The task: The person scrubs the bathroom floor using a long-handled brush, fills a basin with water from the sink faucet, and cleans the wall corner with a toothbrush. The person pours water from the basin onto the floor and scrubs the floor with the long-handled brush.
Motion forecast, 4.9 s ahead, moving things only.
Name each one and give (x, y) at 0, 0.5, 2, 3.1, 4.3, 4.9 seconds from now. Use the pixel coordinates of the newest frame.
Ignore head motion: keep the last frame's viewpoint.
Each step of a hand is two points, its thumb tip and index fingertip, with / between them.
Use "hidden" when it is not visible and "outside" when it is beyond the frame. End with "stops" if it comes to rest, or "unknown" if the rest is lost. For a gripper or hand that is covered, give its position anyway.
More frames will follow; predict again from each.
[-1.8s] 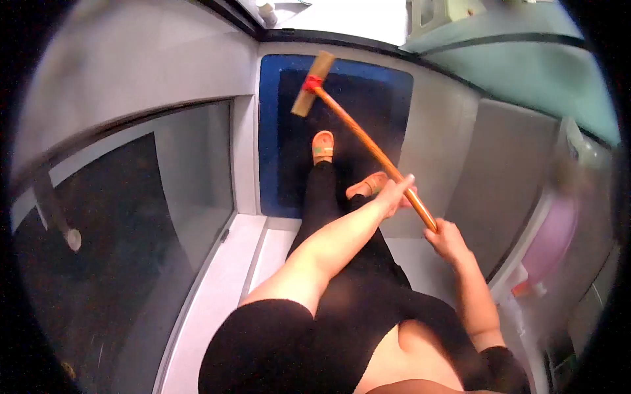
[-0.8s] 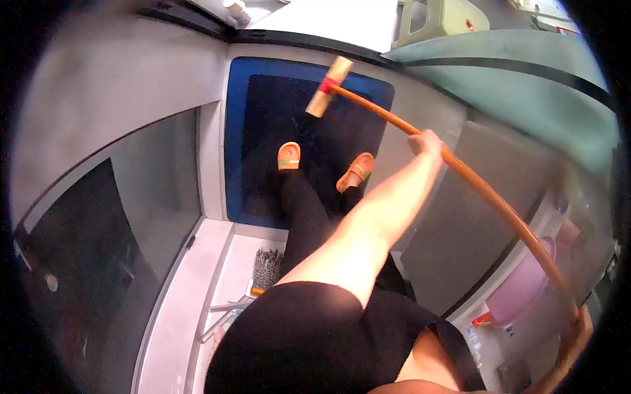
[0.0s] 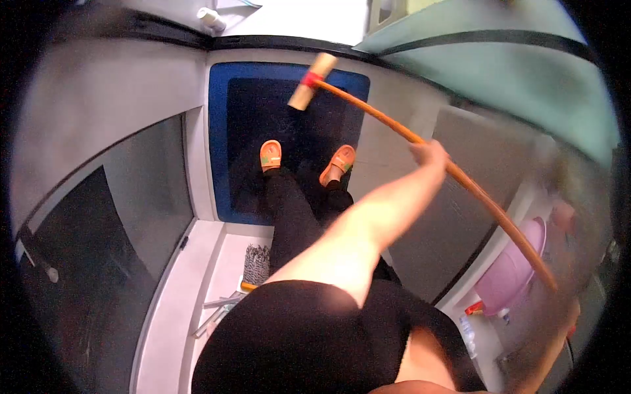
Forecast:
long-handled wooden scrub brush: (459, 175) (440, 201) (412, 231) (365, 270) (434, 288) (435, 274)
left hand: (426, 142)/(418, 142) (409, 164)/(405, 166) (362, 169)/(359, 169) (300, 195)/(299, 199) (408, 249)/(406, 248) (409, 231)/(407, 229)
right hand: (555, 288)/(559, 290) (525, 300)/(529, 303) (485, 315)/(498, 310) (426, 334)/(440, 326) (478, 354)/(487, 350) (482, 340)/(492, 332)

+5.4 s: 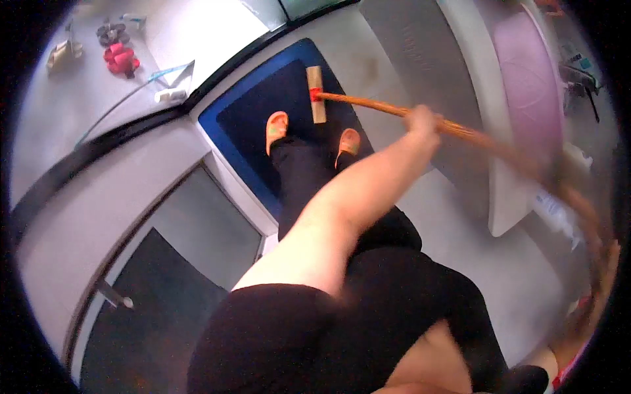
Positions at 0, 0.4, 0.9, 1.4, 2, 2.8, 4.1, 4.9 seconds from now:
long-handled wooden scrub brush: (458, 131) (489, 44) (442, 125) (294, 235) (303, 203) (293, 208) (333, 233) (387, 204)
left hand: (426, 108)/(427, 110) (431, 55)/(417, 51) unknown

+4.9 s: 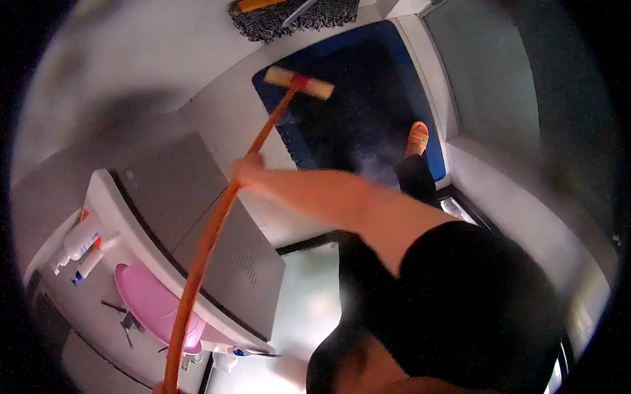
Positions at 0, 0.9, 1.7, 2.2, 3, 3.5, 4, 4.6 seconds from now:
long-handled wooden scrub brush: (227, 200) (262, 236) (231, 300) (174, 257) (120, 163) (123, 178) (159, 196) (192, 168)
right hand: (235, 163)/(240, 163) (262, 209)/(275, 204) (243, 252)/(246, 248) (205, 214)/(211, 211) (192, 116)/(197, 116) (169, 143)/(172, 140) (188, 163)/(191, 161) (240, 179)/(240, 165)

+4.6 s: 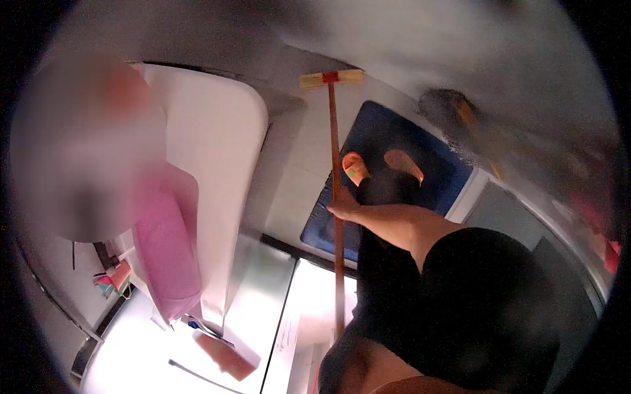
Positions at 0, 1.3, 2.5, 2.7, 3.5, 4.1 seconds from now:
long-handled wooden scrub brush: (337, 202) hidden (182, 1) outside (205, 16) outside

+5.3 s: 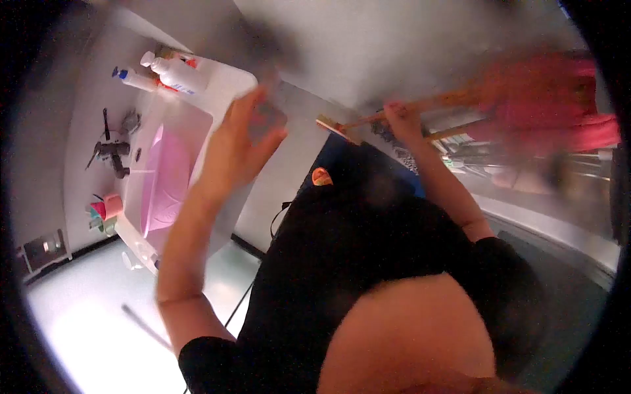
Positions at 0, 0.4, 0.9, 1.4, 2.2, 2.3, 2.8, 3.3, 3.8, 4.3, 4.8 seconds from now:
long-handled wooden scrub brush: (424, 104) (415, 96) (419, 108) (415, 103) (408, 96) stops
pink plastic basin: (165, 179) (165, 179) (165, 179) (165, 179) (157, 177) (157, 177) (154, 181) (153, 186) (157, 175) stops
left hand: (271, 130)/(255, 87) (263, 229)/(252, 217) (275, 253)/(261, 239) (141, 338)/(126, 311) (140, 205)/(149, 198) (144, 202)/(150, 196) (148, 215)/(152, 211) (149, 229)/(148, 225) (160, 214)/(159, 212) (173, 223)/(172, 227) (192, 186)/(181, 180)
right hand: (376, 107)/(379, 109) (389, 106)/(393, 109) (414, 105)/(412, 113) (409, 104)/(408, 113) (274, 176)/(279, 176) (260, 178)/(264, 180) (185, 159)/(190, 159) (157, 156)/(165, 153) (167, 147)/(172, 144) (182, 139)/(182, 137) (205, 150)/(211, 154)

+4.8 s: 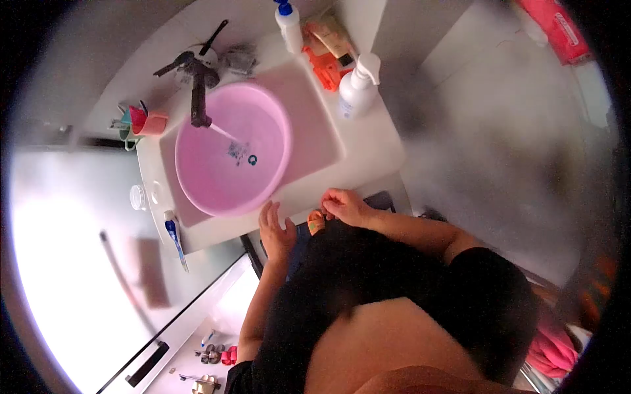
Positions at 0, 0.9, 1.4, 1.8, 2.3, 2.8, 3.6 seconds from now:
pink toothbrush: hidden hidden hidden hidden (403, 91) (370, 232) (391, 193)
left hand: (284, 221)/(275, 206) (133, 31)/(133, 20) (158, 30)/(139, 32) (129, 44)/(114, 49) (300, 259)/(286, 225) (305, 286)/(304, 282) (305, 226)/(296, 217)
right hand: (325, 202)/(325, 206) (398, 158)/(396, 164) (376, 70)/(376, 73) (363, 66)/(368, 68) (419, 118)/(417, 120) (375, 253)/(379, 252) (392, 199)/(390, 202)

